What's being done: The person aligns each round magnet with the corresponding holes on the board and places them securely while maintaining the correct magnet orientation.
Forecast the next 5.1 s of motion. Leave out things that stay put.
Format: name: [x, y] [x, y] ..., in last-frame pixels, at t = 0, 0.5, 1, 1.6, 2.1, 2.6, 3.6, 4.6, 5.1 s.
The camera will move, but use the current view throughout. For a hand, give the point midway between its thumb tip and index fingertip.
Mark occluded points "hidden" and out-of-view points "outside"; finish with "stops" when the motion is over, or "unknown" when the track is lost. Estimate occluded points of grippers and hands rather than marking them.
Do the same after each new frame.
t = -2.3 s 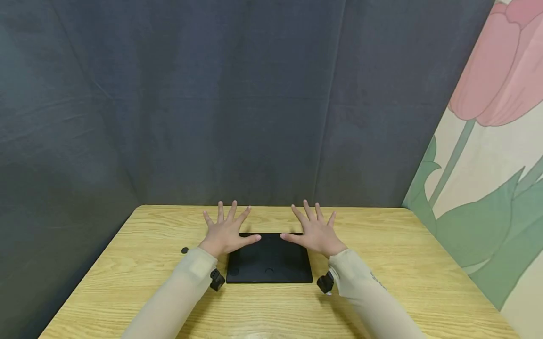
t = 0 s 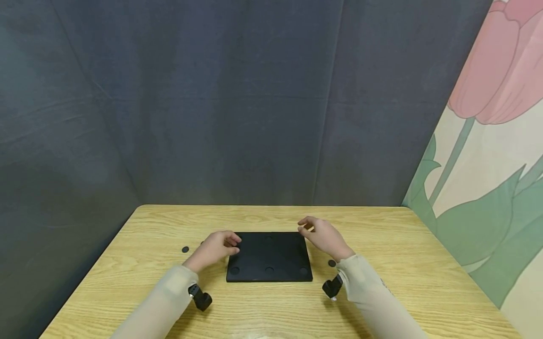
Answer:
right hand: [304, 227] [305, 228] [305, 227] [305, 227] [308, 227] [317, 230] [348, 245] [351, 257] [351, 258]

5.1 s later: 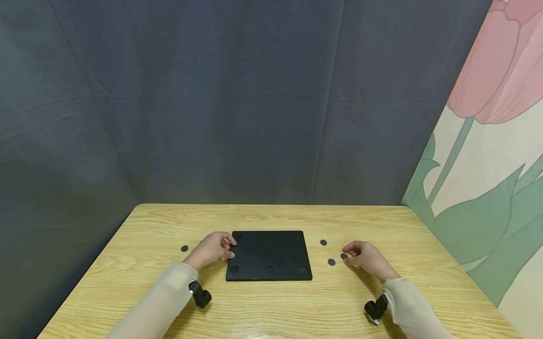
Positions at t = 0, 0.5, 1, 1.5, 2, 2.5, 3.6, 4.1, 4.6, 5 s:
small dark round magnet: [344, 256] [343, 256] [344, 256] [344, 256] [344, 255] [342, 244] [313, 247] [306, 256] [304, 266] [303, 268]
right hand: [350, 257] [350, 258] [350, 258] [350, 259] [350, 257] [348, 246] [319, 249] [313, 258] [309, 268] [309, 270]

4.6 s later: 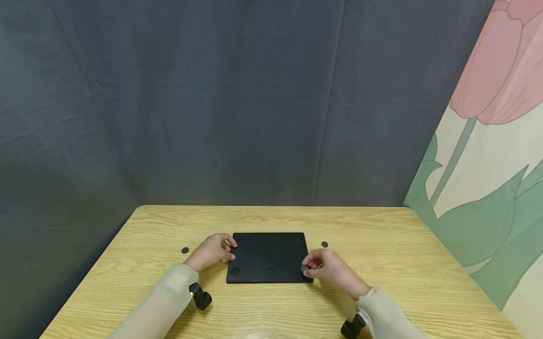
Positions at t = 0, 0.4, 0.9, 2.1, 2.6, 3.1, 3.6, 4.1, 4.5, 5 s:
right hand: [310, 270] [310, 272] [309, 272] [310, 273] [309, 273] [310, 273] [310, 273] [311, 268] [316, 256] [324, 237]

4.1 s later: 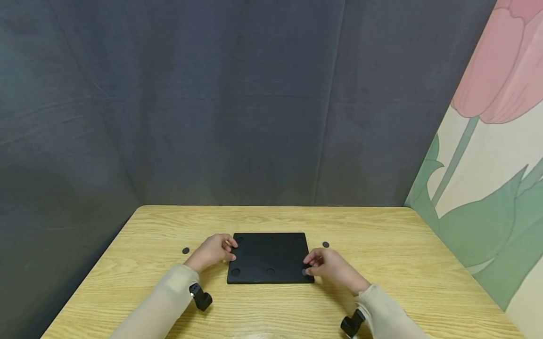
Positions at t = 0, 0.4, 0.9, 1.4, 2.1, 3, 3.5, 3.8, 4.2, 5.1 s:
right hand: [312, 269] [318, 256] [326, 237] [330, 232] [332, 241] [332, 246] stops

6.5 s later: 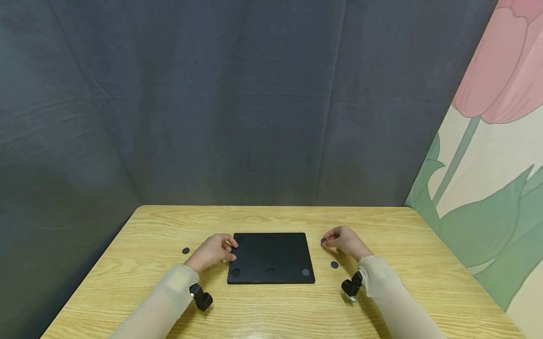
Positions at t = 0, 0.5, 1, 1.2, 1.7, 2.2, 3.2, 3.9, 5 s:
small dark round magnet: [323, 241] [320, 238] [314, 236] [311, 236] [307, 235] [306, 238] [301, 238] stops
right hand: [330, 243] [327, 241] [321, 238] [318, 238] [314, 237] [311, 237] [306, 238] stops

